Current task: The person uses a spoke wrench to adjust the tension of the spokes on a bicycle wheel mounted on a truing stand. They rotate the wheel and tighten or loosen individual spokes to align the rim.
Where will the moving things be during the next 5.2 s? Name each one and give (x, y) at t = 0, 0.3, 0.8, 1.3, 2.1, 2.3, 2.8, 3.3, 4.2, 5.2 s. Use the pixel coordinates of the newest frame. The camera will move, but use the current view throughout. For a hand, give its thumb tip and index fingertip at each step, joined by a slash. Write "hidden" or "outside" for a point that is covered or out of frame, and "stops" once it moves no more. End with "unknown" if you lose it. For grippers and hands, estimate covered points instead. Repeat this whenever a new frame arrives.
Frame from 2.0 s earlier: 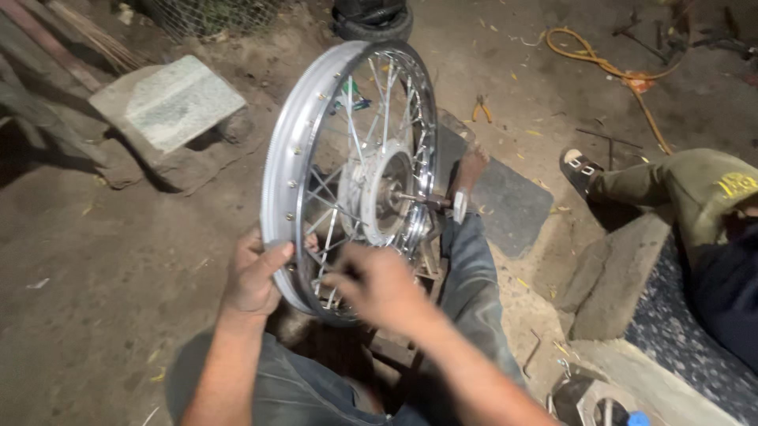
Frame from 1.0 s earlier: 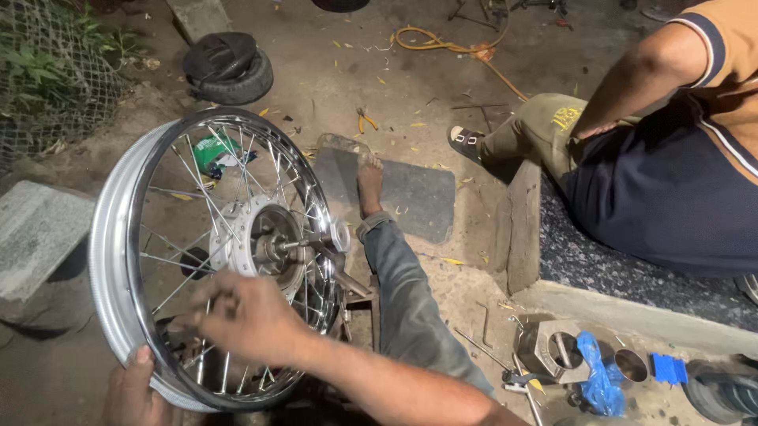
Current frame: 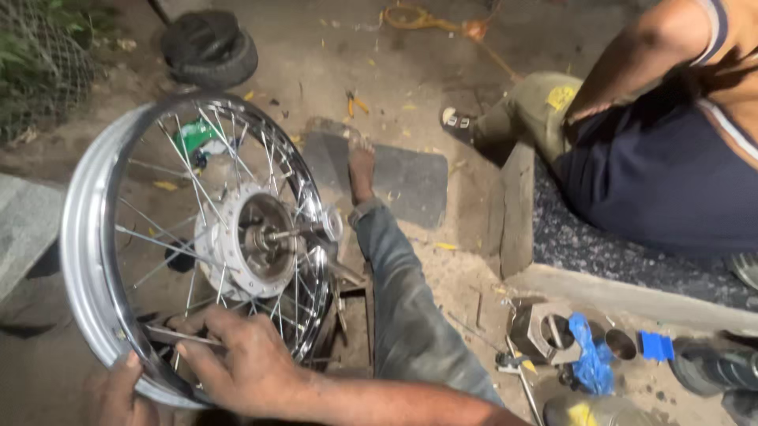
silver spoked wheel: (216, 244) (212, 244) (196, 248) (201, 251) (211, 251) (213, 247) (199, 255) (201, 253) (216, 248) (209, 250)
small metal spoke wrench: (180, 337) (179, 343) (177, 329) (178, 335) (161, 321) (148, 308) (172, 380) (200, 352) (150, 323) (174, 333)
left hand: (125, 345)/(146, 338) (124, 353)/(137, 334) (122, 355)/(168, 312) (129, 357)/(155, 303) (133, 355)/(164, 319) (138, 359)/(163, 325) (121, 373)/(163, 348) (114, 347)/(144, 322) (132, 351)/(140, 330) (121, 348)/(153, 321)
right hand: (186, 346)/(191, 327) (189, 348)/(185, 317) (210, 338)/(206, 330) (198, 338)/(194, 330) (166, 310)/(176, 298) (143, 302)/(157, 284) (192, 397)/(211, 392) (210, 358)/(203, 342) (154, 328)/(153, 308) (184, 345)/(180, 329)

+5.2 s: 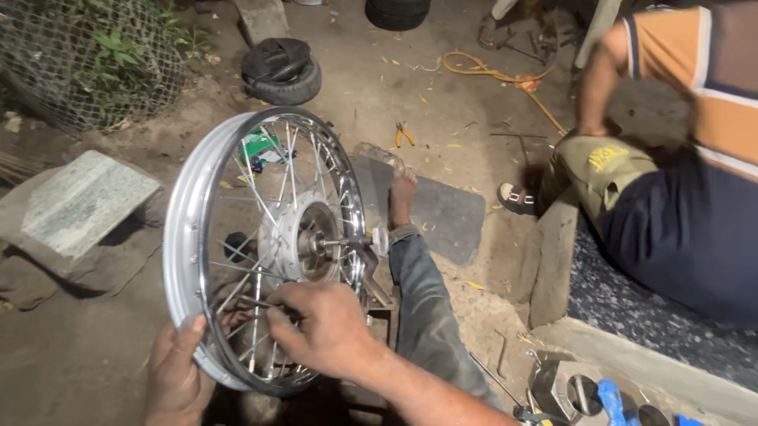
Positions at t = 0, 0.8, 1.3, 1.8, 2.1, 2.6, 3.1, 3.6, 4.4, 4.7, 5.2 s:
small metal spoke wrench: (261, 304) (234, 298) (235, 325) (251, 305) (246, 317) (249, 314) (265, 298) (258, 310) (252, 309) (262, 322) (251, 282)
left hand: (198, 316)/(222, 299) (204, 325)/(218, 306) (202, 322)/(213, 308) (201, 322)/(199, 289) (192, 307)/(225, 318) (198, 318)/(229, 306) (210, 318)/(234, 315) (219, 320)/(233, 288) (208, 312)/(237, 301) (207, 319)/(237, 295) (217, 323)/(242, 302)
right hand: (267, 315)/(264, 302) (238, 288)/(248, 270) (251, 338)/(265, 329) (265, 326)/(268, 309) (264, 320)/(265, 323) (263, 315)/(262, 310) (251, 293)/(258, 298) (267, 323)/(265, 317) (263, 330)/(256, 302) (283, 331)/(273, 325) (248, 267)/(255, 261)

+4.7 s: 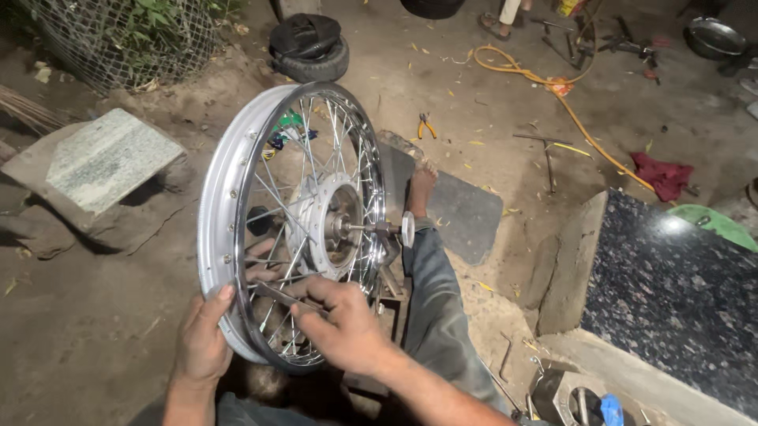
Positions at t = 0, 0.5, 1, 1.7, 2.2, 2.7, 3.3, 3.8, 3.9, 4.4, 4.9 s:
silver spoked wheel: (303, 226) (317, 225) (314, 227) (298, 223) (288, 228) (298, 223) (294, 227) (292, 223) (295, 223) (297, 224) (311, 227)
small metal spoke wrench: (284, 297) (280, 256) (276, 302) (280, 282) (271, 309) (306, 281) (266, 290) (266, 298) (264, 300) (277, 285) (279, 296)
left hand: (231, 287)/(261, 267) (238, 292)/(263, 275) (235, 278)/(254, 273) (224, 301)/(226, 280) (200, 293)/(206, 273) (210, 292)/(231, 274) (213, 308)/(223, 285) (210, 310)/(221, 287) (209, 309)/(218, 286) (214, 305)/(218, 274) (227, 280)/(263, 277)
right hand: (304, 308)/(295, 302) (278, 240)/(286, 235) (291, 323)/(290, 305) (265, 288)/(265, 269) (290, 317)/(307, 311) (307, 293)/(308, 285) (272, 302)/(283, 290) (288, 311)/(298, 300) (282, 318)/(292, 305) (288, 309)/(294, 298) (292, 296)/(298, 295)

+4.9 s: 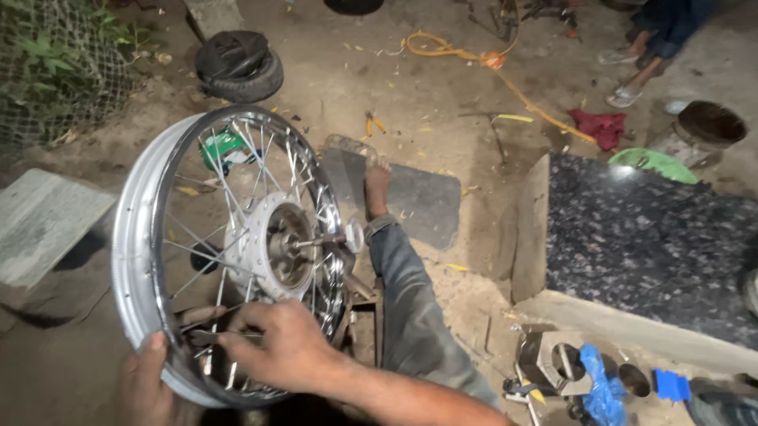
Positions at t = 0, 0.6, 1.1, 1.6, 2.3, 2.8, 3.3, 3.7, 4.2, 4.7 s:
small metal spoke wrench: (211, 338) (229, 303) (211, 350) (246, 328) (220, 320) (225, 313) (213, 330) (204, 342) (211, 337) (221, 325)
left hand: (157, 332)/(201, 318) (165, 341)/(194, 324) (163, 339)/(196, 330) (163, 338)/(173, 318) (166, 347)/(194, 331) (172, 344)/(188, 329) (180, 344)/(191, 323) (158, 330)/(169, 303) (175, 356)/(196, 320) (174, 358)/(176, 328)
right hand: (225, 335)/(234, 331) (223, 295)/(226, 300) (227, 366)/(240, 370) (260, 329)/(264, 334) (241, 326)/(250, 324) (226, 289)/(226, 286) (191, 297)/(200, 266) (215, 361)/(225, 343) (234, 343)/(228, 335) (236, 315)/(232, 284)

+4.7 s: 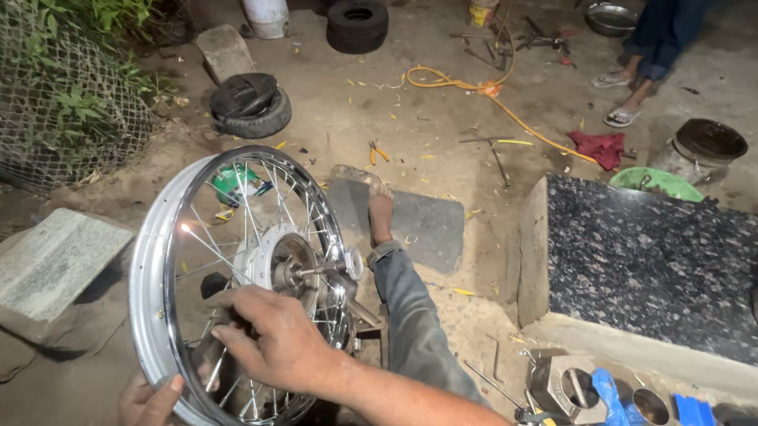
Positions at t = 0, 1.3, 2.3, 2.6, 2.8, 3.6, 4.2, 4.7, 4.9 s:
silver spoked wheel: (251, 283) (243, 287) (243, 283) (258, 281) (252, 282) (253, 279) (258, 278) (270, 267) (290, 273)
small metal spoke wrench: (210, 343) (213, 359) (237, 366) (219, 364) (217, 346) (211, 346) (238, 336) (246, 363) (286, 368)
left hand: (176, 382)/(180, 354) (186, 397)/(202, 360) (181, 401)/(200, 371) (190, 380)/(200, 344) (174, 374)/(181, 341) (171, 354)/(206, 345) (173, 363)/(197, 354) (206, 350)/(232, 339) (245, 353)/(267, 338)
right hand: (224, 334)/(221, 305) (237, 368)/(227, 352) (243, 390)/(253, 371) (232, 380)/(235, 361) (221, 361)/(237, 351) (226, 351)/(230, 351) (226, 330)/(236, 337) (262, 383)/(261, 380) (291, 376)/(285, 376)

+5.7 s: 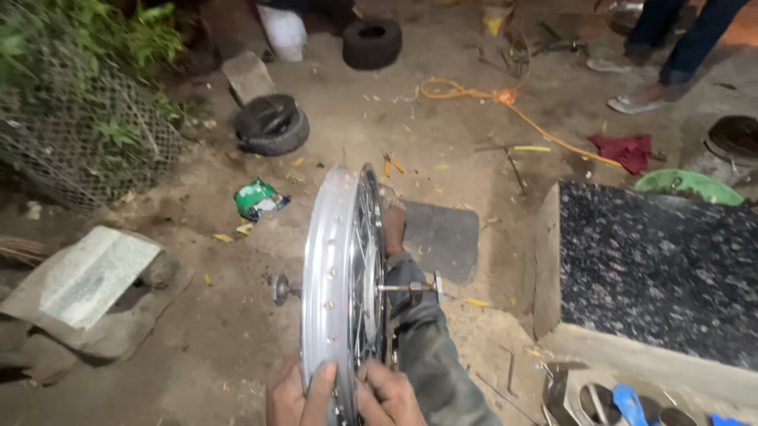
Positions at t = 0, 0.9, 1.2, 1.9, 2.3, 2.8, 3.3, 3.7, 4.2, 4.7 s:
silver spoked wheel: (343, 290) (333, 290) (339, 290) (343, 286) (342, 285) (338, 290) (332, 291) (329, 278) (337, 290) (341, 293)
small metal spoke wrench: hidden (364, 361) (367, 357) (369, 304) (370, 336) (372, 377) (357, 358) (349, 322) (355, 362) hidden
left hand: (324, 359)/(329, 343) (322, 378)/(319, 338) (331, 383)/(334, 350) (339, 390)/(337, 351) (324, 371)/(309, 337) (321, 383)/(314, 342) (317, 382)/(307, 343) (313, 376)/(303, 344) (322, 387)/(304, 348) (332, 388)/(326, 356)
right hand: (357, 380)/(360, 386) (365, 368)/(365, 366) (384, 357)/(368, 359) (361, 302)/(365, 309) (361, 405)/(376, 415) (375, 382)/(375, 373) (370, 369)/(369, 357) (364, 339)/(362, 321) (360, 379)/(362, 369) (358, 371)/(358, 361)

